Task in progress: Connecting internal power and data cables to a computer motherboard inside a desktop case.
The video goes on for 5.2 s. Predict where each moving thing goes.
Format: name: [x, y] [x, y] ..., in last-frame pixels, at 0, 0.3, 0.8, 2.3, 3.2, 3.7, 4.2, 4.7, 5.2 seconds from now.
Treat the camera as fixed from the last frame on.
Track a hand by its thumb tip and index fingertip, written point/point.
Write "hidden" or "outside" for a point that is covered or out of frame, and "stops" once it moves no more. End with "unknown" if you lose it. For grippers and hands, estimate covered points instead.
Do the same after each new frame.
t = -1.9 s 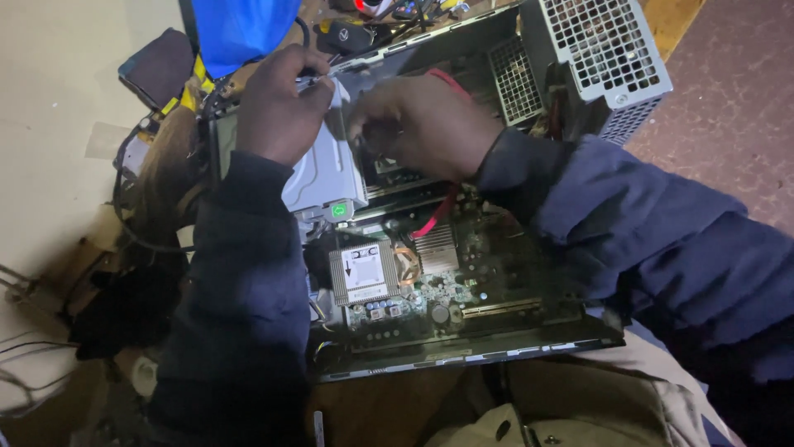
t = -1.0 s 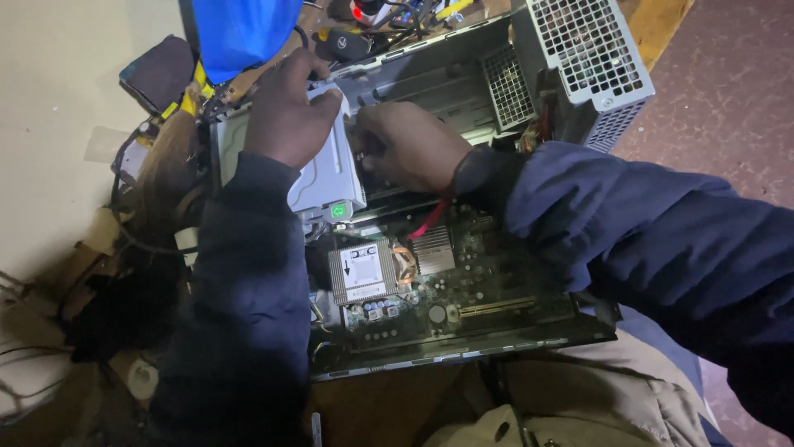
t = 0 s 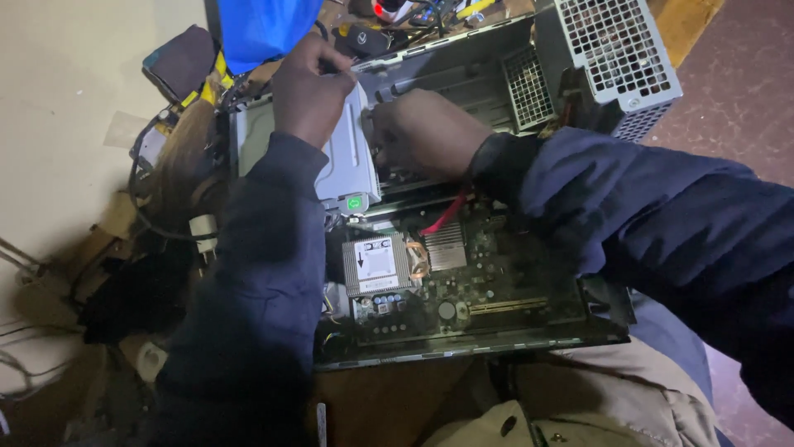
pink-red SATA data cable: hidden hidden [467, 132] [481, 154] [477, 147] [476, 152] [474, 119] [463, 119] [492, 93]
dark red SATA data cable: [455, 205] [456, 206] [464, 175] [464, 175] [464, 175] [464, 175] [443, 227] [463, 147] [460, 125]
yellow, red and black power cable bundle: hidden hidden [449, 143] [449, 143] [449, 143] [449, 143] [449, 143] [449, 143] [442, 122]
left hand: [346, 82]/[341, 72] [347, 82]/[341, 75] [345, 77]/[343, 71] [348, 72]/[343, 63] [349, 75]/[345, 65] [347, 78]/[345, 68] [348, 76]/[344, 66] [366, 81]/[372, 74] [386, 117]/[394, 105]
right hand: [387, 163]/[385, 145] [384, 160]/[388, 151] [519, 175]/[488, 167] [563, 201]/[552, 188] [516, 249]/[494, 229] [519, 221]/[489, 183] [471, 224]/[457, 217] [532, 146]/[529, 129] [508, 191]/[499, 186]

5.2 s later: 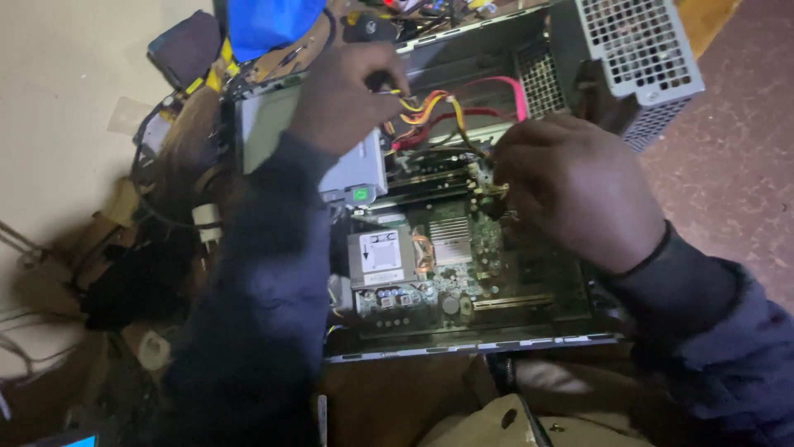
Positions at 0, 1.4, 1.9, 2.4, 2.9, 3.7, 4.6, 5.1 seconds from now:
dark red SATA data cable: [469, 113] [506, 211] [506, 211] [506, 211] [506, 211] [506, 211] [503, 170] [507, 168]
yellow, red and black power cable bundle: [453, 107] [402, 153] [399, 154] [396, 104] [393, 101] [395, 106] [460, 125] [463, 123]
left hand: [393, 103]/[402, 92] [347, 79]/[353, 71] [347, 85]/[345, 61] [360, 73]/[347, 58] [365, 61]/[349, 59] [366, 66]/[352, 62] [388, 101]/[391, 76] [407, 149]/[421, 135]
right hand: [516, 182]/[506, 176] [414, 154]/[407, 146] [408, 162]/[403, 151] [406, 166]/[408, 156] [406, 164]/[410, 158] [402, 168]/[397, 159] [499, 288]/[480, 255] [496, 277]/[490, 263]

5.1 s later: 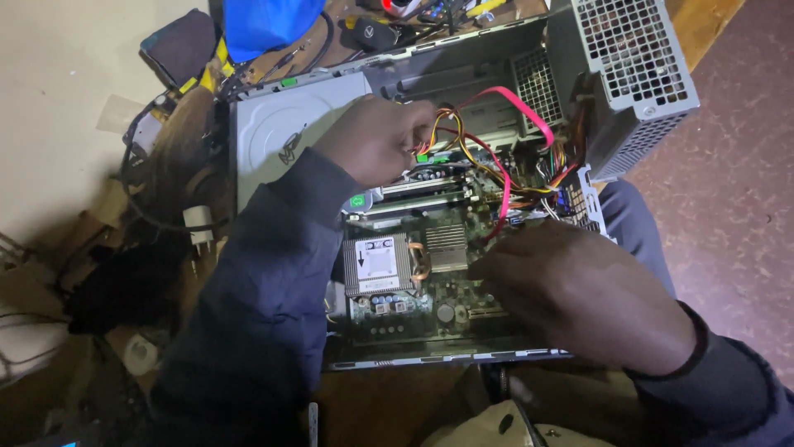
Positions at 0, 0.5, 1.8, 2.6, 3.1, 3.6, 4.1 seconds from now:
left hand: [401, 154]/[415, 140] [411, 159]/[417, 157] [410, 153]/[423, 155] [404, 159]/[422, 155] [443, 189]/[444, 194] [433, 198]/[473, 184] [447, 193]/[463, 181]
right hand: [494, 292]/[489, 278] [501, 299]/[485, 278] [499, 299]/[481, 275] [504, 300]/[482, 276] [503, 296]/[497, 290] [508, 302]/[481, 278] [512, 303]/[485, 282]

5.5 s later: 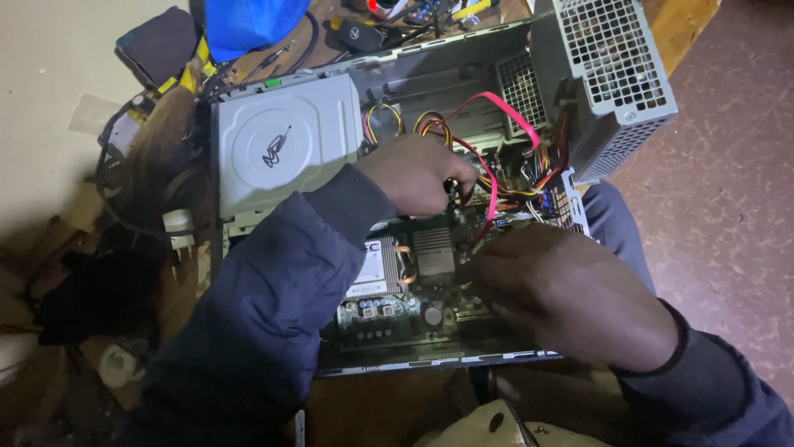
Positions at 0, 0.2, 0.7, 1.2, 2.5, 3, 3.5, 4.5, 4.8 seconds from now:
left hand: [420, 198]/[460, 193] [425, 198]/[456, 196] [445, 198]/[456, 195] [458, 192]/[448, 189] [402, 178]/[405, 182] [376, 123]/[394, 125] [387, 152]/[406, 153] [361, 98]/[375, 92] [387, 107]/[405, 94]

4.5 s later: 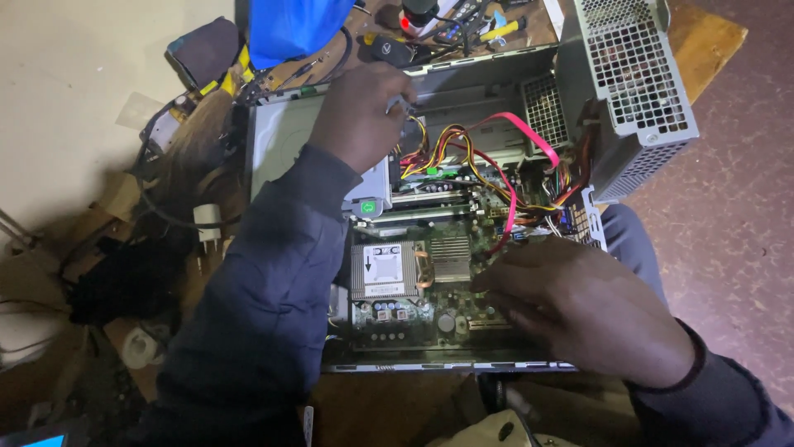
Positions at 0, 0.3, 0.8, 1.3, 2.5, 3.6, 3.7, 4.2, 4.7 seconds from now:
pink-red SATA data cable: [514, 119] [514, 119] [497, 142] [436, 70] [461, 43] [522, 85] [516, 101] [509, 108] [510, 115]
dark red SATA data cable: [512, 194] [515, 196] [513, 197] [509, 180] [491, 142] [519, 151] [553, 137] [519, 120] [515, 131]
yellow, red and black power cable bundle: [469, 149] [470, 148] [466, 165] [467, 146] [468, 132] [492, 152] [488, 151] [484, 150] [513, 178]
left hand: [395, 109]/[409, 104] [420, 119]/[438, 107] [448, 155]/[451, 145] [438, 131]/[455, 123] [454, 106]/[464, 122] [456, 125]/[472, 109] [456, 125]/[471, 110] [440, 133]/[473, 89] [486, 164]/[492, 132]
right hand: [508, 311]/[481, 288] [508, 309]/[488, 290] [509, 309]/[484, 294] [533, 269]/[533, 225] [506, 202]/[510, 159] [528, 170]/[542, 118] [517, 177]/[518, 113] [537, 151]/[538, 108] [514, 153]/[523, 139]

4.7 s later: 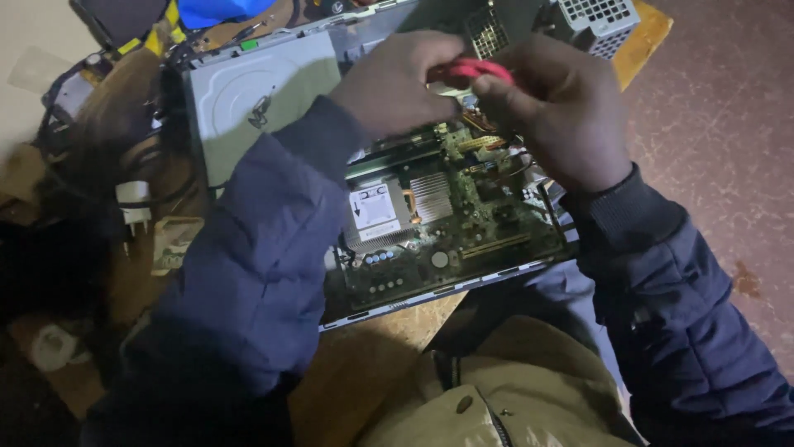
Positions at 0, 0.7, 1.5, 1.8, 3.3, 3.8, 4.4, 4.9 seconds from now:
pink-red SATA data cable: [469, 68] [425, 23] [366, 25] [386, 35] [460, 146] [465, 155] [466, 126] [464, 143]
dark red SATA data cable: [478, 73] [425, 58] [358, 39] [384, 45] [427, 179] [438, 177] [440, 168] [431, 184]
yellow, red and black power cable bundle: [478, 122] [451, 98] [434, 90] [438, 90] [486, 105] [486, 118] [501, 100] [505, 112]
left hand: [452, 112]/[456, 81] [451, 43]/[452, 35] [441, 26]/[437, 17] [447, 29]/[442, 21] [452, 156]/[457, 150] [453, 153]/[466, 159] [465, 149]/[465, 138] [464, 172]/[475, 148]
right hand: [480, 88]/[487, 74] [505, 173]/[494, 169] [530, 155]/[524, 141] [560, 136]/[558, 120] [546, 103]/[548, 86] [530, 158]/[499, 125] [513, 124]/[519, 101] [543, 105]/[542, 92]

